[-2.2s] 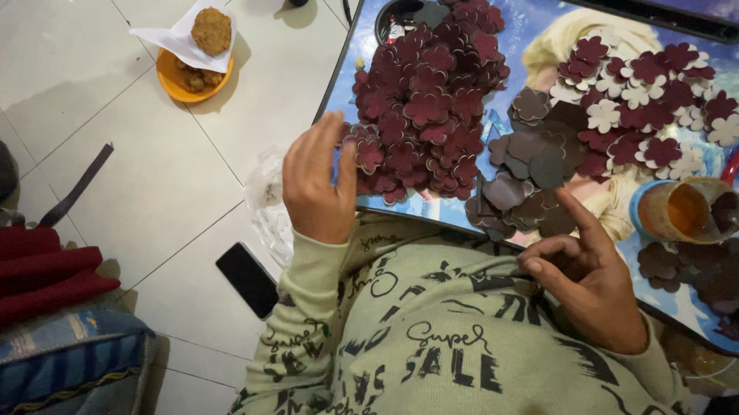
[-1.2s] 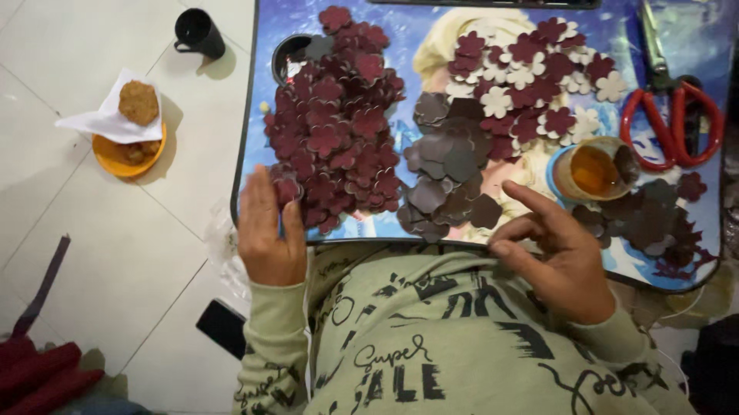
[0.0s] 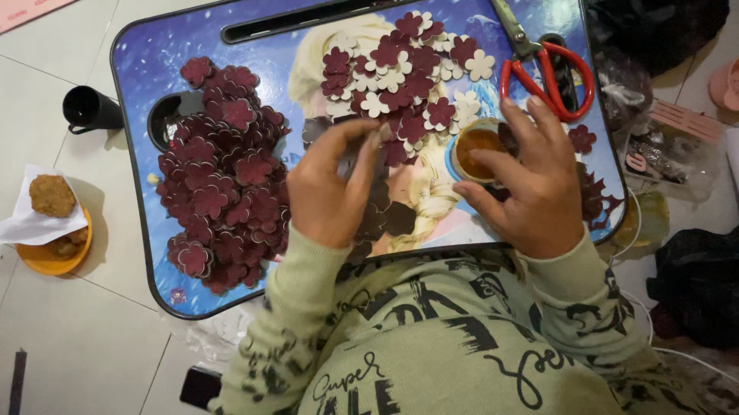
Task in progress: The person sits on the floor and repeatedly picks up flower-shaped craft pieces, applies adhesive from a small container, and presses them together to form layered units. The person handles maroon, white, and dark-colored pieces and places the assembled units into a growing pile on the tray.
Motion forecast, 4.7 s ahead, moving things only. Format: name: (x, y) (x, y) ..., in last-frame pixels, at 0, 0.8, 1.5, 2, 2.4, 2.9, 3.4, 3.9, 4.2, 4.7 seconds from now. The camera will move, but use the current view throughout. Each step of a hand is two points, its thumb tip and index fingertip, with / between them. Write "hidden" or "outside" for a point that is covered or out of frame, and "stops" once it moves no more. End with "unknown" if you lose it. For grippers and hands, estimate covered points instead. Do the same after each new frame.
small maroon flower piece with white back: (385, 133) (410, 242) (411, 247) (411, 244) (418, 245) (432, 236) (433, 227) (432, 226) (430, 223) (403, 265)
dark flower-shaped piece: (361, 176) (361, 176) (361, 176) (361, 176) (361, 176) (361, 176) (378, 176) (382, 163) (376, 207) (392, 258)
left hand: (373, 142)/(367, 128) (395, 252)/(385, 198) (395, 254)/(379, 192) (394, 250)/(371, 189) (398, 251)/(379, 192) (372, 215)/(371, 185) (388, 194)/(374, 160) (378, 175)/(375, 157) (344, 205)/(376, 197) (387, 252)/(402, 229)
right hand: (455, 188)/(480, 154) (453, 257)/(425, 246) (441, 250)/(413, 240) (434, 259)/(406, 245) (459, 227)/(437, 217) (451, 230)/(449, 198) (444, 223)/(438, 196) (442, 222)/(438, 195) (445, 217)/(438, 189) (420, 258)/(406, 198)

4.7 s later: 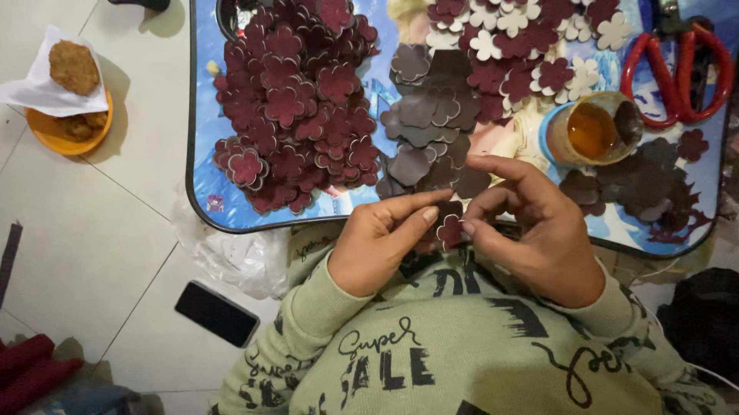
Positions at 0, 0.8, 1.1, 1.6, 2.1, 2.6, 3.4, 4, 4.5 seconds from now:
small maroon flower piece with white back: (451, 232) (448, 231) (450, 232) (448, 231) (445, 232) (444, 229) (449, 217) stops
left hand: (433, 215)/(452, 196) (424, 205)/(435, 179) (443, 228)/(436, 179) (441, 240)/(435, 176) (440, 237)/(436, 175) (440, 236)/(428, 173) (442, 234)/(422, 157) (437, 214)/(406, 144) (433, 214)/(407, 149)
right hand: (471, 229)/(474, 163) (469, 228)/(474, 156) (466, 229)/(468, 156) (465, 228)/(468, 157) (464, 228)/(468, 158) (462, 227)/(461, 163) (472, 218)/(480, 150) stops

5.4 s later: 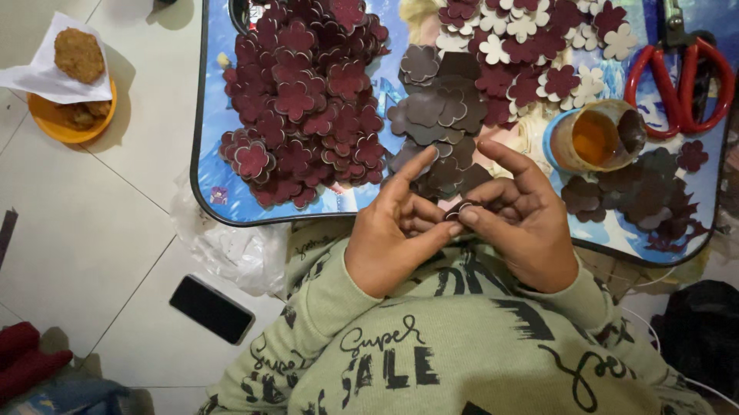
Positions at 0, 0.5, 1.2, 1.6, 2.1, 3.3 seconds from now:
small maroon flower piece with white back: (460, 214) (458, 213) (455, 220) (420, 198) (279, 144) (254, 156)
dark flower-shaped piece: (460, 211) (457, 211) (457, 215) (422, 194) (277, 142) hidden
left hand: (453, 231)/(428, 151) (446, 228)/(429, 157) (442, 220)/(432, 154) (412, 203)/(397, 145) (266, 140)/(241, 115) (302, 194)/(275, 158)
right hand: (473, 213)/(487, 147) (481, 207)/(480, 146) (471, 236)/(492, 152) (487, 220)/(519, 134) (507, 176)/(536, 112) (474, 219)/(501, 147)

